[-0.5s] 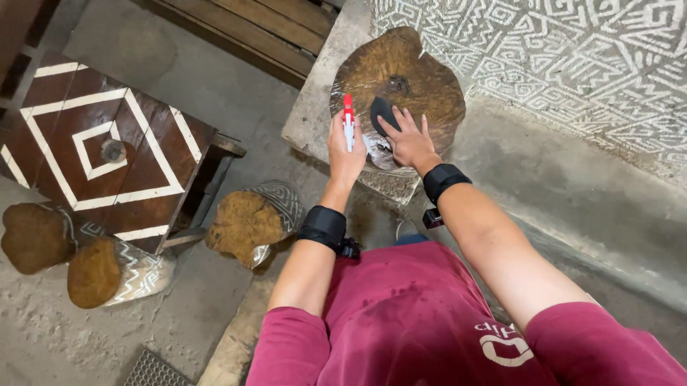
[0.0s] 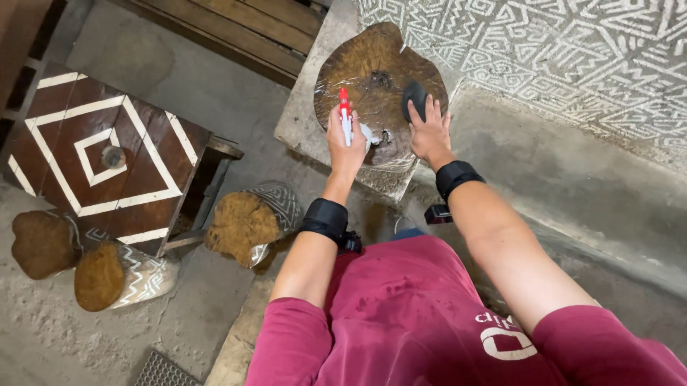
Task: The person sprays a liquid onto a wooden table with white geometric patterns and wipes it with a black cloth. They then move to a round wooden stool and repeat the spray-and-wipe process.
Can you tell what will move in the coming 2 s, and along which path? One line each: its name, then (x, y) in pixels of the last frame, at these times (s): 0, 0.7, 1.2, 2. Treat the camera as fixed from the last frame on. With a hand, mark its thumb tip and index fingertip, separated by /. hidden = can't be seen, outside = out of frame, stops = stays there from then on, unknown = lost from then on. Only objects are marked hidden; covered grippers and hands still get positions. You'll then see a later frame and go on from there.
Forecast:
white spray bottle with red nozzle: (350, 124) (292, 157) (263, 179) (275, 216)
black cloth: (414, 101) (364, 133) (310, 165) (301, 191)
left hand: (354, 114)/(349, 105) (297, 146)/(292, 134) (268, 169)/(268, 158) (291, 211)/(299, 197)
right hand: (410, 126)/(410, 100) (362, 159)/(359, 135) (318, 165)/(312, 149) (311, 189)/(287, 164)

